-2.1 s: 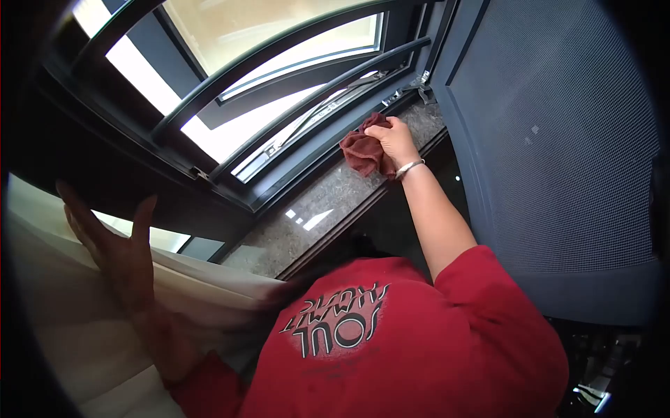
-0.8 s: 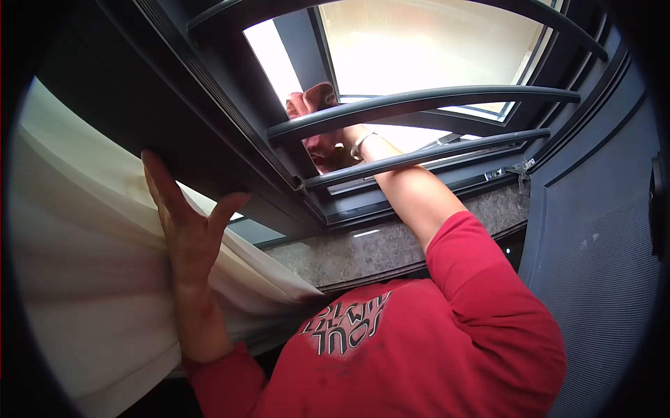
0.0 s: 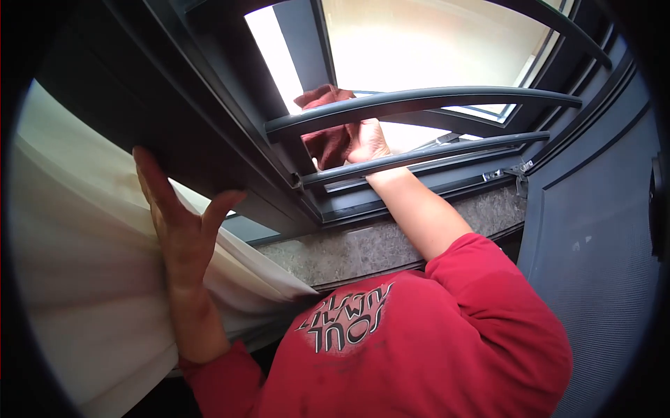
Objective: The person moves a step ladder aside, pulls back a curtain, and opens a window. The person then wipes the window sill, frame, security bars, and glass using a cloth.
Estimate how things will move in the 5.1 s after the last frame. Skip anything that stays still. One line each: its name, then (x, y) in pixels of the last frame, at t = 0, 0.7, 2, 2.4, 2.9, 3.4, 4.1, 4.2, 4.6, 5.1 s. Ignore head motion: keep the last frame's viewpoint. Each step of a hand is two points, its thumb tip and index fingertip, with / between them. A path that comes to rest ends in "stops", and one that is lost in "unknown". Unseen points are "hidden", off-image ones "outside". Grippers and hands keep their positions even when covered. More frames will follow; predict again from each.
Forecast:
dark red cloth: (327, 127) (454, 169) (449, 163) (498, 155) (481, 167) (493, 163) (493, 151) (488, 152) (456, 159) (401, 149)
cream curtain: (105, 266) (125, 236) (126, 238) (140, 234) (140, 223) (146, 218) (128, 242) (125, 236) (117, 224) (117, 238)
left hand: (241, 196)/(143, 147) (207, 190)/(122, 153) (218, 197)/(127, 159) (206, 195)/(133, 168) (208, 198)/(125, 168) (212, 192)/(134, 164) (203, 204)/(108, 176) (194, 193)/(117, 172) (208, 191)/(123, 159) (216, 205)/(125, 174)
right hand: (348, 96)/(327, 93) (508, 163)/(503, 145) (452, 157)/(464, 145) (496, 148)/(508, 153) (474, 168)/(484, 165) (496, 161)/(507, 161) (501, 154)/(510, 150) (496, 153)/(502, 148) (456, 161)/(465, 156) (386, 151)/(398, 141)

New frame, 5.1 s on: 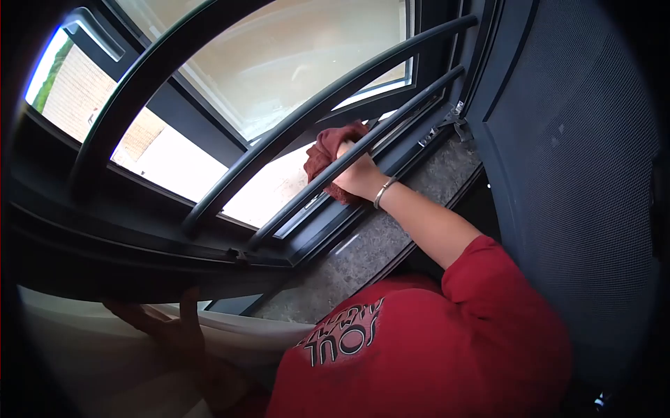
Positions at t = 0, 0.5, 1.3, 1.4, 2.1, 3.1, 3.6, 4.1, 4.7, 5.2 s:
dark red cloth: (333, 157) (249, 191) (334, 173) (352, 162) (396, 133) (355, 148) (311, 163) (315, 158) (300, 171) (290, 179)
cream curtain: (126, 353) (134, 360) (135, 342) (134, 341) (142, 346) (120, 339) (133, 374) (129, 376) (124, 375) (115, 371)
left hand: (191, 290)/(106, 297) (211, 293)/(121, 307) (191, 289)/(106, 293) (189, 290)/(103, 294) (188, 298)/(111, 302) (178, 283)/(111, 287) (204, 292)/(116, 302) (206, 289)/(106, 302) (202, 285)/(103, 297) (199, 281)/(95, 285)
right hand: (321, 166)/(327, 151) (241, 190)/(237, 186) (359, 170)/(355, 163) (385, 156)/(379, 148) (436, 117)/(445, 116) (358, 136)/(354, 134) (321, 172)/(309, 171) (261, 191)/(265, 187) (262, 196)/(261, 194) (265, 180)/(262, 182)

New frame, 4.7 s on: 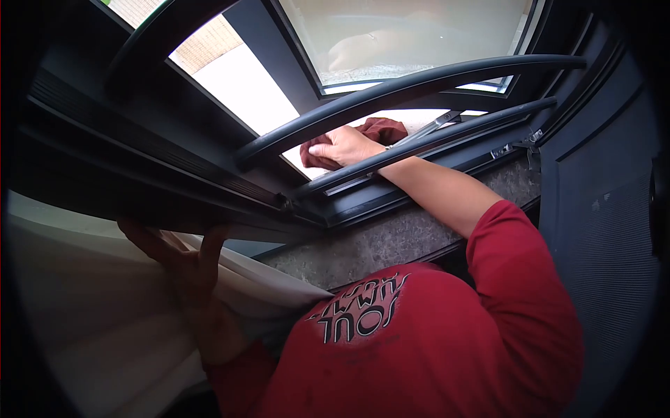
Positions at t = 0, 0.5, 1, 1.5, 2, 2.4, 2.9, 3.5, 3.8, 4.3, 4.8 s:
dark red cloth: (361, 136) (349, 140) (386, 132) (440, 128) (412, 119) (395, 132) (393, 133) (452, 136) (479, 127) (428, 140) (385, 162)
cream curtain: (115, 298) (107, 293) (121, 292) (132, 292) (124, 285) (121, 284) (121, 278) (138, 279) (144, 276) (122, 286) (91, 277)
left hand: (226, 224)/(115, 214) (224, 220)/(110, 201) (217, 229)/(116, 212) (215, 230)/(116, 221) (219, 225)/(132, 208) (226, 227)/(130, 213) (221, 229)/(130, 219) (221, 222)/(134, 211) (220, 223)/(142, 213) (299, 379)/(322, 310) (257, 328)/(249, 300)
right hand: (314, 147)/(313, 145) (324, 133)/(319, 133) (415, 139)/(416, 143) (464, 129)/(466, 130) (433, 110)/(444, 98) (407, 110)/(415, 102) (419, 110)/(423, 107) (504, 146)/(495, 131) (536, 113)/(534, 110) (400, 156)/(416, 142) (381, 172)/(375, 156)

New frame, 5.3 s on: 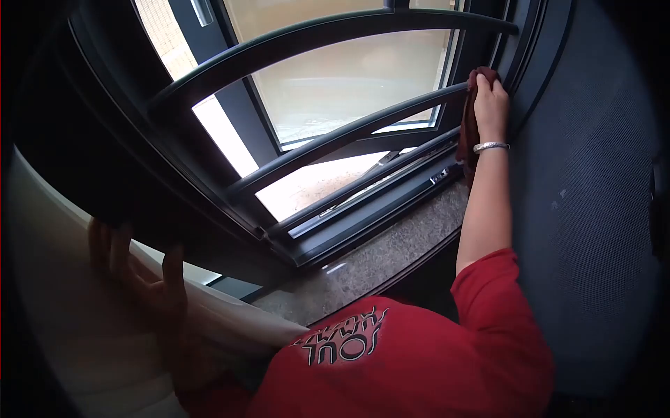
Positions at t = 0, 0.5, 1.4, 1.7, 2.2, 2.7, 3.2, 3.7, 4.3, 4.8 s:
dark red cloth: (471, 117) (271, 176) (378, 239) (448, 196) (399, 220) (299, 176) (283, 184) (267, 193) (346, 181) (291, 166)
cream curtain: (99, 308) (103, 309) (137, 323) (136, 328) (124, 316) (100, 308) (65, 308) (97, 321) (95, 324) (82, 315)
left hand: (170, 243)/(122, 225) (174, 221)/(128, 200) (141, 227)/(99, 210) (136, 229)/(93, 208) (155, 234)/(110, 210) (170, 238)/(124, 214) (188, 235)/(141, 207) (176, 252)/(129, 233) (179, 259)/(133, 239) (179, 248)/(134, 224)
right hand: (481, 73)/(475, 74) (259, 201)/(247, 178) (351, 263)/(355, 258) (432, 215)/(451, 198) (398, 215)/(393, 212) (300, 183)/(299, 187) (184, 144)/(187, 154) (206, 171)/(213, 179) (306, 178)/(291, 177) (297, 155)/(289, 146)

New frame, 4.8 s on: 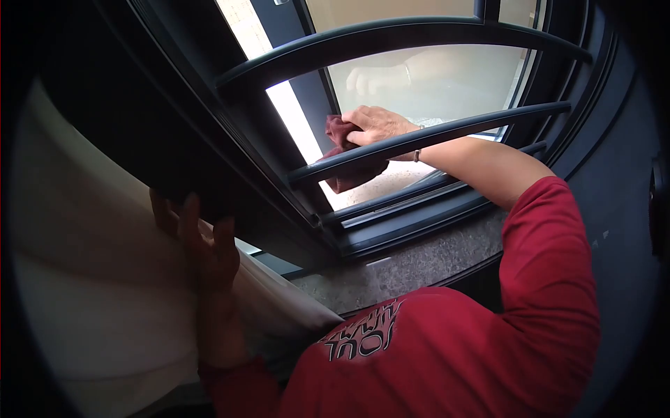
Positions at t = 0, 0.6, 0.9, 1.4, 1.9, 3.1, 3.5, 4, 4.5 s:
dark red cloth: (351, 157) (364, 152) (373, 127) (386, 151) (413, 176) hidden hidden hidden hidden
cream curtain: (115, 266) (82, 220) (97, 240) (110, 254) (109, 236) (71, 82) (76, 60) (80, 62) (74, 68)
left hand: (228, 219)/(186, 191) (239, 204)/(208, 171) (243, 201)/(216, 173) (232, 197)/(202, 170) (225, 199)/(199, 181) (262, 181)/(204, 130) (258, 178)/(203, 125) (257, 186)/(215, 145) (250, 204)/(218, 166)
right hand: (358, 147)/(352, 137) (397, 109)/(386, 105) (394, 105)/(384, 99) (416, 99)/(402, 96) (448, 150)/(419, 141) unknown

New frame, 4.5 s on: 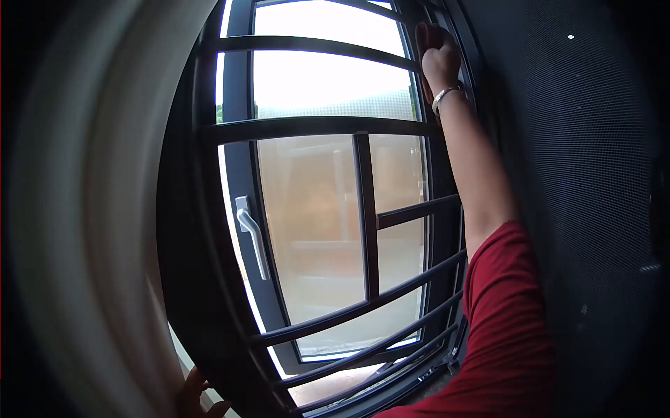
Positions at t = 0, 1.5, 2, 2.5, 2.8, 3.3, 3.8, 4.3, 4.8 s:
dark red cloth: (427, 52) hidden (524, 416) outside outside outside outside outside (432, 399)
cream curtain: (99, 209) hidden outside outside outside outside outside outside outside

